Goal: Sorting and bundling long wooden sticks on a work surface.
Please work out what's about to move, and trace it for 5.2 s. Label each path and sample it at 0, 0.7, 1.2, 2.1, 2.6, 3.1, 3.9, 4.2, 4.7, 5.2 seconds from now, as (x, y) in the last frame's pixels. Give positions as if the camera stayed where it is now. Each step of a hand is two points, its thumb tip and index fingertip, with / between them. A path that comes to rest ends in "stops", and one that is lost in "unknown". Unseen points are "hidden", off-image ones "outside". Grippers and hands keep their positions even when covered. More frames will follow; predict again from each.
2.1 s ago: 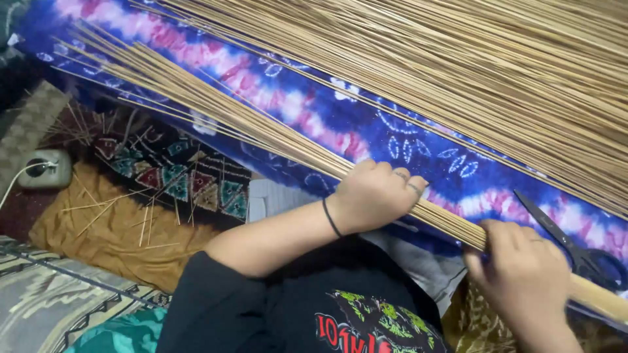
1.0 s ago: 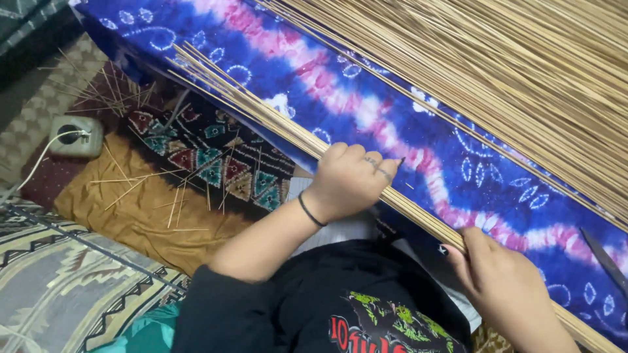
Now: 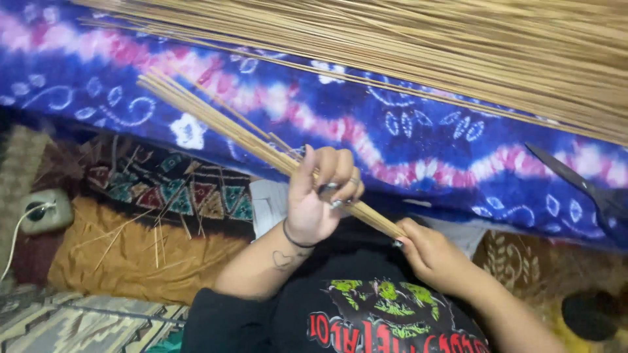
bundle of wooden sticks with green tie: (391, 229) (375, 183) (380, 183) (274, 251) (261, 240) (280, 228) (275, 232) stops
black-handled scissors: (589, 189) (586, 195) (565, 201) (249, 131) (223, 146) (204, 153) (216, 151) (219, 149) (210, 154) (215, 149)
left hand: (309, 149)/(321, 187) (322, 118)/(321, 159) (327, 120)/(326, 161) (176, 182)/(199, 209) (176, 179)/(202, 204) (227, 174)/(232, 202) (233, 175)/(235, 207) stops
right hand: (400, 241)/(397, 241) (606, 231)/(611, 203) (593, 233)/(603, 216) (277, 169)/(279, 145) (233, 158)/(249, 144) (215, 174)/(238, 136) (226, 162)/(244, 137) (238, 146)/(243, 128) (228, 159)/(237, 131) (230, 155)/(240, 127)

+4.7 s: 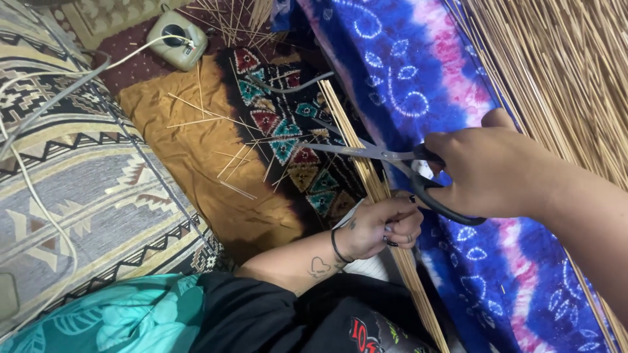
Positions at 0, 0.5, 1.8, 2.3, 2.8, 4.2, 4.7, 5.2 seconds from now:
bundle of wooden sticks with green tie: (413, 281) (414, 282) (418, 291) (417, 292) (416, 293) (420, 303) (463, 336) outside
black-handled scissors: (392, 156) (404, 158) (399, 165) (389, 160) (395, 161) (467, 129) (475, 132) (475, 132)
left hand: (415, 204)/(386, 226) (418, 204)/(387, 228) (428, 210)/(393, 235) (428, 210)/(390, 234) (426, 209)/(392, 234) (418, 210)/(391, 236) (406, 179)/(386, 214) (435, 189)/(418, 216)
right hand: (426, 188)/(456, 176) (434, 189)/(469, 180) (446, 191)/(469, 180) (432, 195)/(453, 170) (442, 185)/(468, 180) (480, 164)/(513, 142) (442, 287)/(442, 261) (457, 345)/(460, 352)

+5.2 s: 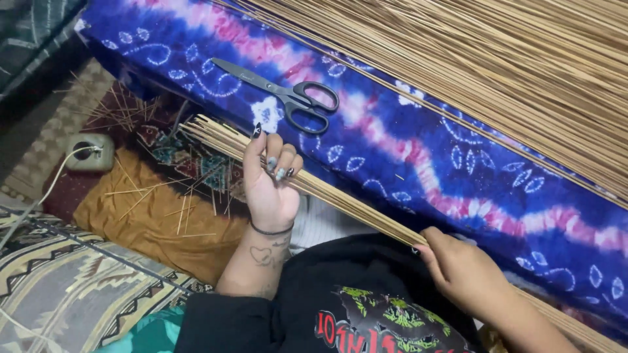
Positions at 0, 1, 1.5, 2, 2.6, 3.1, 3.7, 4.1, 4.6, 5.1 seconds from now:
bundle of wooden sticks with green tie: (437, 250) (451, 180) (476, 73) (502, 34) (484, 29) (488, 30) (495, 13) stops
black-handled scissors: (282, 93) (282, 93) (282, 93) (282, 93) (282, 93) (282, 93) (282, 93) (282, 93) (289, 86) (393, 139)
left hand: (261, 136)/(264, 164) (413, 176)/(392, 152) (456, 46)/(466, 20) (488, 10)/outside (498, 3)/outside (515, 10)/outside (465, 118)/(479, 92) (466, 112)/(464, 102) (355, 128)/(340, 112) (425, 201)/(423, 199)
right hand: (418, 249)/(430, 255) (476, 194)/(496, 181) (573, 105)/(614, 69) (611, 44)/(626, 22) (603, 45)/(616, 17) (581, 44)/(610, 5) (535, 155)/(546, 143) (537, 158)/(547, 146) (505, 172)/(515, 150) (444, 164)/(414, 152)

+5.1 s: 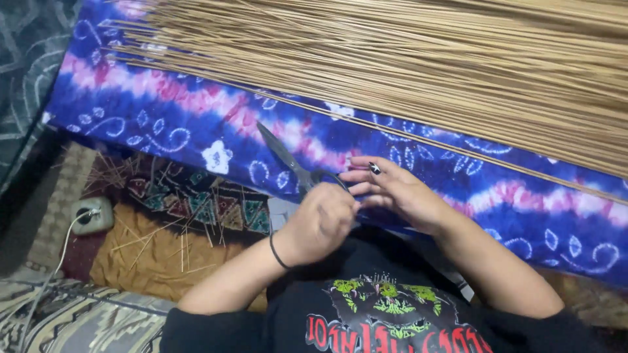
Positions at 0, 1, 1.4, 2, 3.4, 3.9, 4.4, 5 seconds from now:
black-handled scissors: (302, 175) outside outside stops
long thin wooden stick: hidden (478, 155) (416, 143) (347, 154) (307, 146) (323, 147) (355, 157) (412, 172)
long thin wooden stick: hidden (458, 136) (390, 125) (370, 145) (380, 149) stops
left hand: (354, 217)/(351, 217) (461, 165)/(475, 162) (395, 161)/(406, 144) (415, 173)/(421, 171) (433, 175)/(424, 168) (408, 165)/(403, 162) (418, 173)/(412, 171) (397, 163)/(380, 165)
right hand: (372, 176)/(350, 167) outside (479, 180)/(492, 167) (451, 192)/(453, 185) (469, 193)/(467, 197) (485, 192)/(481, 189) (439, 195)/(434, 184) (452, 198)/(447, 185)

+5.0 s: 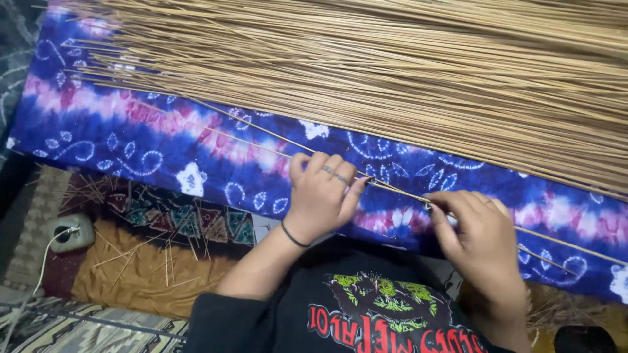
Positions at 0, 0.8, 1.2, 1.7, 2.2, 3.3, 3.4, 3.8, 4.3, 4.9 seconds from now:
long thin wooden stick: (388, 188) (467, 203) (481, 218) (488, 211) (486, 201) (332, 181) (324, 177) (328, 185) (341, 188) (346, 191)
left hand: (371, 182)/(356, 182) (293, 171)/(286, 182) (357, 187)/(345, 193) (354, 184)/(339, 187) (359, 181)/(351, 176) (378, 198)/(385, 192) (376, 198)/(381, 189) (379, 203)/(386, 192) (383, 200)/(388, 198) (385, 203)/(382, 200)
right hand: (428, 213)/(423, 199) (517, 214)/(509, 210) (414, 209)/(404, 199) (419, 202)/(417, 193) (418, 196)/(420, 190) (428, 222)/(427, 210) (431, 223)/(430, 214) (443, 209)/(442, 197) (459, 217)/(461, 215) (464, 215)/(468, 206)

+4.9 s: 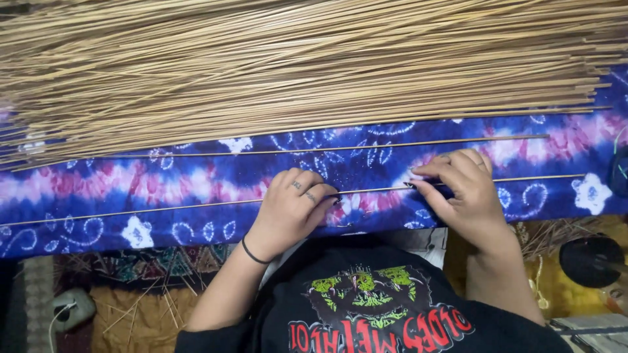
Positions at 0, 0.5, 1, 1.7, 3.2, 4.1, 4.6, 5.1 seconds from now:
long thin wooden stick: (289, 197) (275, 199) (268, 200) stops
long thin wooden stick: (289, 151) (274, 152) (202, 206) (176, 200) (196, 190) (238, 184) (272, 181) (307, 186)
left hand: (332, 196)/(327, 194) (336, 191)/(332, 190) (321, 193)/(315, 189) (307, 186)/(287, 185) (309, 189)/(294, 187) (294, 182)/(281, 183) (296, 180)/(283, 181) (303, 191)/(282, 187)
right hand: (414, 181)/(415, 172) (461, 152)/(459, 149) (368, 186)/(370, 172) (389, 170)/(386, 169) (369, 184)/(366, 182) (367, 179)/(370, 175) (349, 181)/(348, 170) (350, 181)/(348, 177)

